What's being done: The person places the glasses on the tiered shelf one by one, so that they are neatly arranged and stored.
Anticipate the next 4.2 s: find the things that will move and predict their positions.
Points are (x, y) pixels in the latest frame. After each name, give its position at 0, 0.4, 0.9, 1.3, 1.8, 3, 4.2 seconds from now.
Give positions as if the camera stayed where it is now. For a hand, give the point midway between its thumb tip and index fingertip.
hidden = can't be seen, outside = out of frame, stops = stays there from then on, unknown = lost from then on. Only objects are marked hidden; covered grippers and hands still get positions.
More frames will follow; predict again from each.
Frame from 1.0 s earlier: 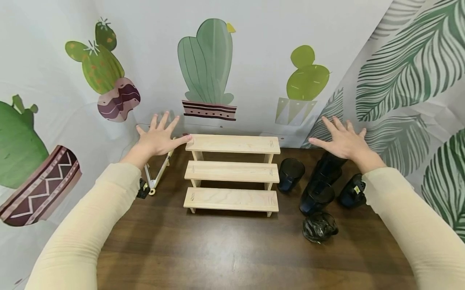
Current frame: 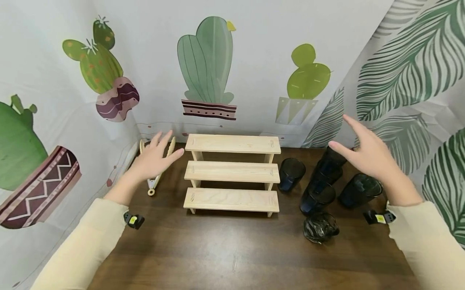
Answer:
tall smoky blue glass: (318, 198) (318, 198) (318, 198) (318, 198) (317, 197) (322, 183) (270, 136)
left hand: (177, 140) (183, 172) (191, 193) stops
right hand: (339, 129) (330, 168) (321, 188) (319, 190) (318, 194) (321, 179) (271, 130)

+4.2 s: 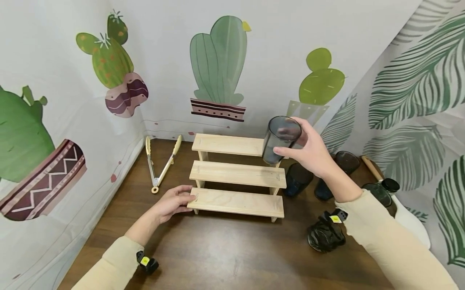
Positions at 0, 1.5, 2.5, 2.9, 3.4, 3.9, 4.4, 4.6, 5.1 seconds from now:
tall smoky blue glass: (280, 140) (218, 126) stops
right hand: (282, 134) (217, 116) (264, 120) (301, 148) (328, 195) (324, 228) (326, 235) stops

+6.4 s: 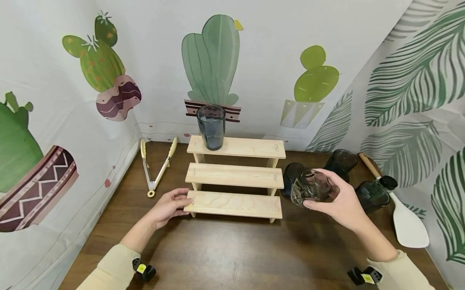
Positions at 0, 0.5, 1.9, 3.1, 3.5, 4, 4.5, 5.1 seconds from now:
short textured green glass: (311, 188) (292, 158) (267, 139) stops
smoky gray glass tumbler: (289, 178) (289, 178) (289, 178) (289, 178) (289, 178) (300, 179) (300, 178) (305, 177)
right hand: (311, 186) (291, 155) (266, 135) (294, 163) (295, 173) (292, 181) (292, 182) (297, 180)

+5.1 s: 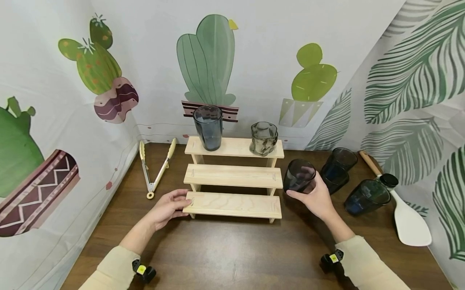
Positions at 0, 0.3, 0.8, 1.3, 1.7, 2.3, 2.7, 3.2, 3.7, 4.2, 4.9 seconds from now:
smoky gray glass tumbler: (299, 177) (303, 172) (299, 167) (278, 167) (264, 168) (243, 163) (223, 161) (209, 160) stops
right hand: (296, 179) (300, 175) (295, 171) (276, 172) (262, 174) (242, 168) (224, 166) (211, 164) (210, 164) (223, 168) (286, 162)

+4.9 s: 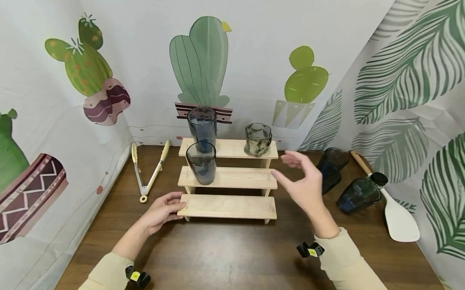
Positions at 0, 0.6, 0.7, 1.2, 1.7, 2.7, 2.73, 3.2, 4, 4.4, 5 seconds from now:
smoky gray glass tumbler: (329, 179) (329, 179) (329, 179) (323, 180) (323, 179) (308, 167) (307, 166) (287, 164) (260, 164) stops
right hand: (280, 162) (321, 163) (323, 165) (326, 178) (322, 182) (305, 170) (304, 169) (284, 167) (259, 168) (258, 168) (282, 166)

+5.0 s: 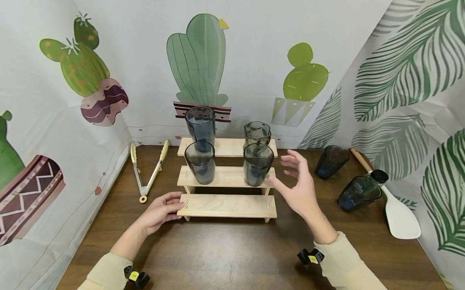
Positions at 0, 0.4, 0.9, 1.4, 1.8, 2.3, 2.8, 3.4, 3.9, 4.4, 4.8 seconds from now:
tall smoky blue glass: (359, 193) (359, 193) (359, 193) (359, 193) (360, 193) (360, 193) (360, 193) (352, 194) (334, 194) (306, 198) (279, 201)
right hand: (281, 165) (325, 161) (362, 168) (368, 181) (367, 189) (363, 196) (362, 197) (351, 196) (331, 196) (302, 201) (277, 205)

